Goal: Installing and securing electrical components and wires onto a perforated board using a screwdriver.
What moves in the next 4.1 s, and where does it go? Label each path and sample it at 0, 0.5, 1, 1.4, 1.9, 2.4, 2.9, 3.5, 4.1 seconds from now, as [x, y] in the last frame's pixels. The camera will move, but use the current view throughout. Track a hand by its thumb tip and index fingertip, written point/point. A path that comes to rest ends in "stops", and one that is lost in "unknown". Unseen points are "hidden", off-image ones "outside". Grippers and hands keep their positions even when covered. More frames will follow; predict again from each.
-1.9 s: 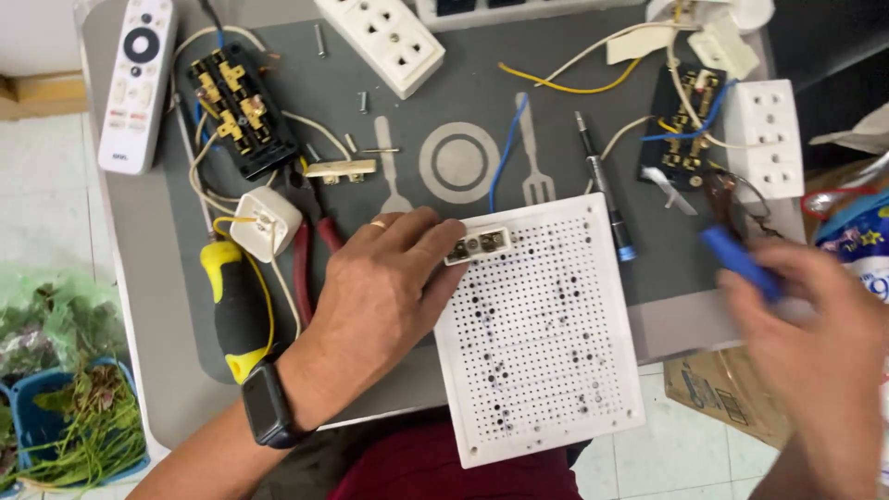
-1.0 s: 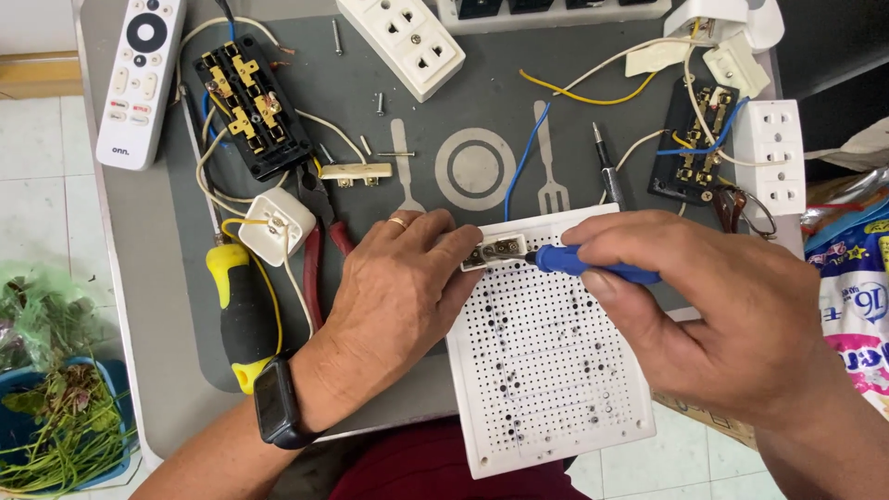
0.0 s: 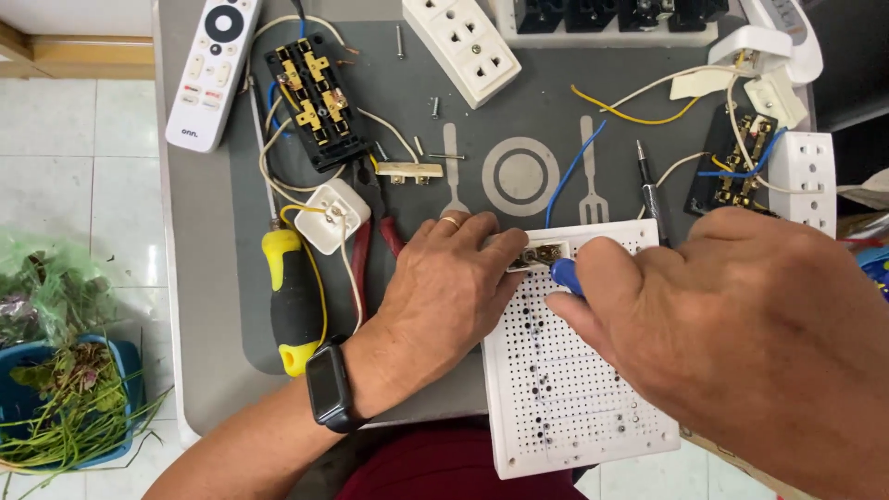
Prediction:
blue-handled screwdriver: [565, 274] [539, 268] [551, 282] [564, 272] [577, 261] [577, 258] [577, 256] hidden hidden
left hand: [518, 274]/[518, 241] [517, 271]/[513, 243] [518, 270]/[511, 241] [530, 266]/[515, 246] [522, 277]/[521, 246] [517, 276]/[520, 248] [509, 269]/[508, 256] [516, 268]/[526, 240] [515, 275]/[500, 286]
right hand: [547, 308]/[664, 315] [601, 283]/[621, 322] [536, 298]/[617, 299] [604, 272]/[617, 311] [574, 287]/[654, 262] [643, 254]/[654, 293] [580, 272]/[654, 272] [638, 276]/[608, 279] [626, 271]/[622, 325]

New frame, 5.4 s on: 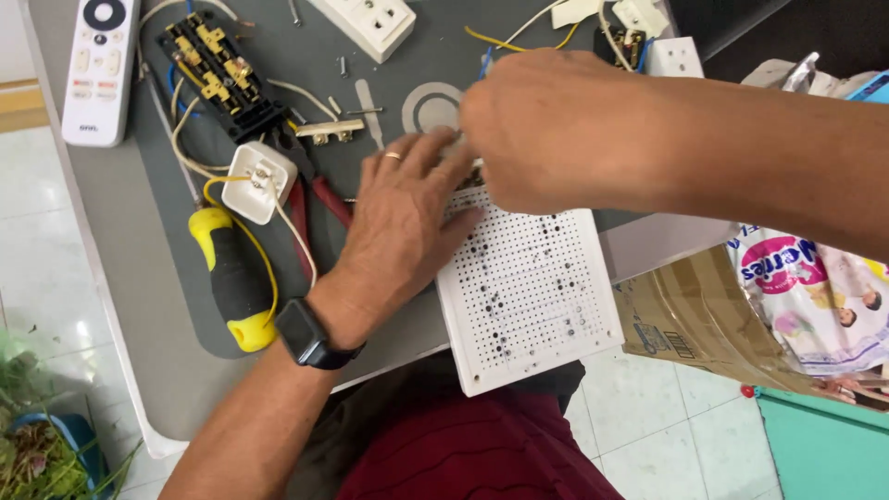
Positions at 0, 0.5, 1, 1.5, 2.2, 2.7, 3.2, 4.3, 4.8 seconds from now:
white fuse holder with dark terminals and blue wire: [472, 176] [463, 180] [453, 183] [454, 184] [455, 182] [463, 184] hidden [455, 170] [455, 170]
left hand: [477, 216]/[476, 148] [487, 169]/[473, 194] [466, 190]/[468, 176] [458, 197]/[453, 182] [449, 206]/[472, 156] [453, 194]/[488, 171] [432, 185]/[444, 202] [453, 233]/[459, 180] [293, 235]/[218, 174]
right hand: [522, 152]/[518, 158] [480, 150]/[547, 151] [546, 173]/[504, 159] [506, 139]/[510, 148] [542, 152]/[522, 163] [546, 140]/[542, 169] [508, 157]/[504, 193] [540, 142]/[537, 172] unknown

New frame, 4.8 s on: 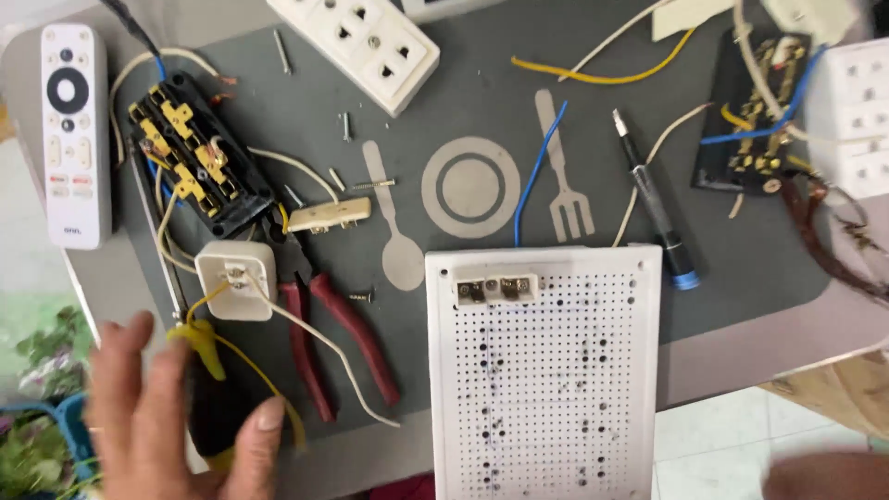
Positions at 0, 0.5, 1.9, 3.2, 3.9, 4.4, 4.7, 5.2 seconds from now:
blue-handled screwdriver: hidden [746, 437] [684, 388] [842, 354] [809, 345] [811, 344] [814, 347] [878, 396]
white perforated board: [543, 381] [549, 370] [544, 337] [541, 355] stops
cream fuse holder with bright brass clips and wires: [813, 17] [813, 17] [813, 17] [813, 17] outside [563, 134] [548, 133] [664, 194]
white fuse holder with dark terminals and blue wire: [496, 289] [493, 291] [472, 269] [465, 266] stops
left hand: [274, 400]/[179, 345] [490, 314]/[481, 268] [443, 305]/[474, 264] outside [692, 44]/[723, 14] [589, 157]/[543, 184] [574, 126]/[545, 170] [645, 253]/[768, 132]

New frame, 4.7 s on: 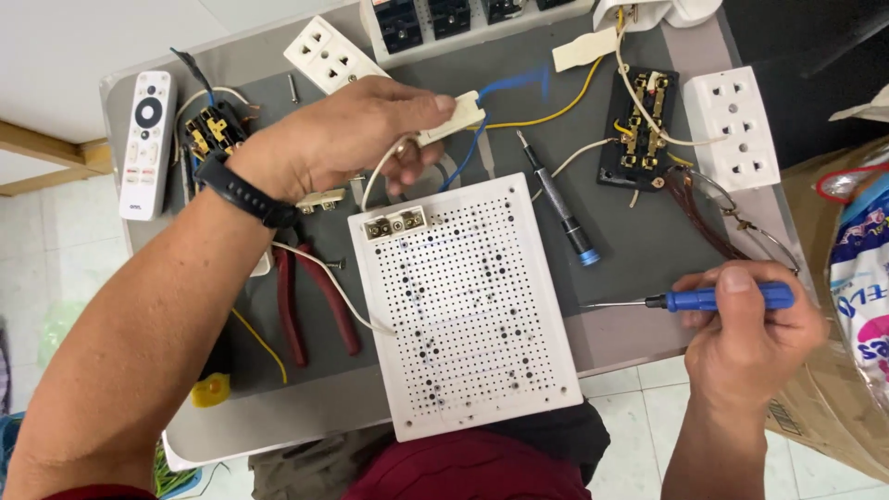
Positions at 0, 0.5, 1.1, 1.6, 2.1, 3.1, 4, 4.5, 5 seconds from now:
blue-handled screwdriver: [692, 300] [729, 329] [785, 285] [613, 225] [641, 210] [562, 202] [502, 212] [471, 217] [448, 238]
cream fuse holder with bright brass clips and wires: [449, 118] [478, 127] [601, 96] [540, 208] [489, 143] [435, 170] [520, 163] [509, 164] [460, 203]
left hand: [456, 107]/[447, 144] [464, 163]/[500, 72] [598, 171]/[583, 61] [513, 243]/[536, 102] [480, 180]/[486, 134] [432, 206]/[420, 156] [501, 195]/[498, 163] [491, 194]/[492, 157] [457, 234]/[449, 194]
right hand: [733, 269]/[718, 287] [751, 278]/[722, 291] [610, 236]/[775, 93] [547, 254]/[495, 148] [563, 223]/[555, 207] [525, 188]/[530, 200] [434, 214]/[435, 188] [449, 219]/[431, 190] [448, 235]/[434, 204]

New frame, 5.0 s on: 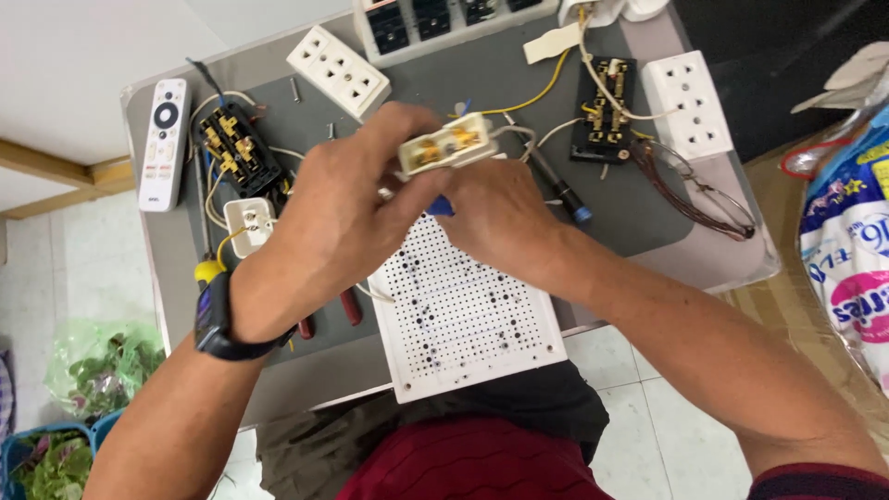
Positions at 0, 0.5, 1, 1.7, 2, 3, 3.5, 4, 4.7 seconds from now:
blue-handled screwdriver: [440, 206] [598, 354] [571, 371] [602, 379] [627, 439] [614, 314] [598, 356] [673, 442] [635, 310]
white perforated board: [458, 283] [451, 280] [462, 274] [466, 273] [470, 355] [493, 416] [478, 416] [516, 396] [490, 299]
cream fuse holder with bright brass clips and wires: [446, 146] [438, 147] [438, 190] [403, 186] [424, 230] [512, 357] [510, 318] [495, 285] [481, 154]
white fuse holder with dark terminals and blue wire: hidden hidden hidden hidden hidden hidden [399, 322] [409, 304] hidden
left hand: [445, 172]/[436, 137] [430, 175]/[439, 123] [419, 203]/[430, 170] [410, 208]/[404, 150] [435, 281]/[439, 275] [500, 376]/[517, 304] [476, 351]/[484, 295] [473, 321]/[474, 274] [466, 160]/[463, 160]
right hand: [441, 202]/[427, 174] [554, 339]/[545, 364] [526, 366]/[543, 402] [553, 374]/[553, 408] [571, 450]/[572, 485] [539, 305]/[533, 297] [558, 362]/[553, 360] [597, 468]/[551, 426] [572, 327]/[533, 293]

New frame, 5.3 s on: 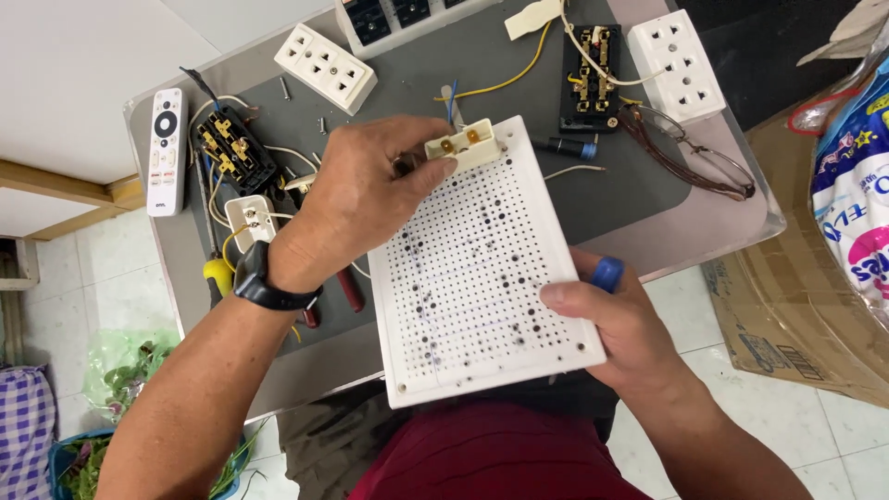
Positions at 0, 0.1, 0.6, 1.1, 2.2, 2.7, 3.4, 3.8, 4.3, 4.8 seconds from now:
blue-handled screwdriver: [606, 275] [596, 272] [598, 259] [696, 187] [492, 108] [505, 107] [426, 115] [443, 107] [462, 100] [493, 98]
cream fuse holder with bright brass clips and wires: [463, 146] [459, 145] [459, 148] [462, 159] [461, 156] [460, 156] [443, 164] [448, 168] [457, 161] [458, 157]
left hand: [450, 162]/[453, 138] [447, 158]/[451, 142] [444, 160]/[453, 134] [452, 173]/[449, 149] [449, 174]/[447, 144] [448, 173]/[447, 143] [443, 172]/[439, 157] [453, 181]/[447, 150] [454, 198]/[439, 144] [449, 182]/[435, 142]
right hand: [546, 295]/[516, 265] [537, 286]/[506, 254] [534, 268]/[520, 246] [676, 144]/[647, 96] [439, 105]/[458, 59] [466, 87]/[495, 54] [430, 125]/[449, 102] [426, 131]/[496, 90] [455, 119]/[502, 77] [467, 120]/[536, 72]

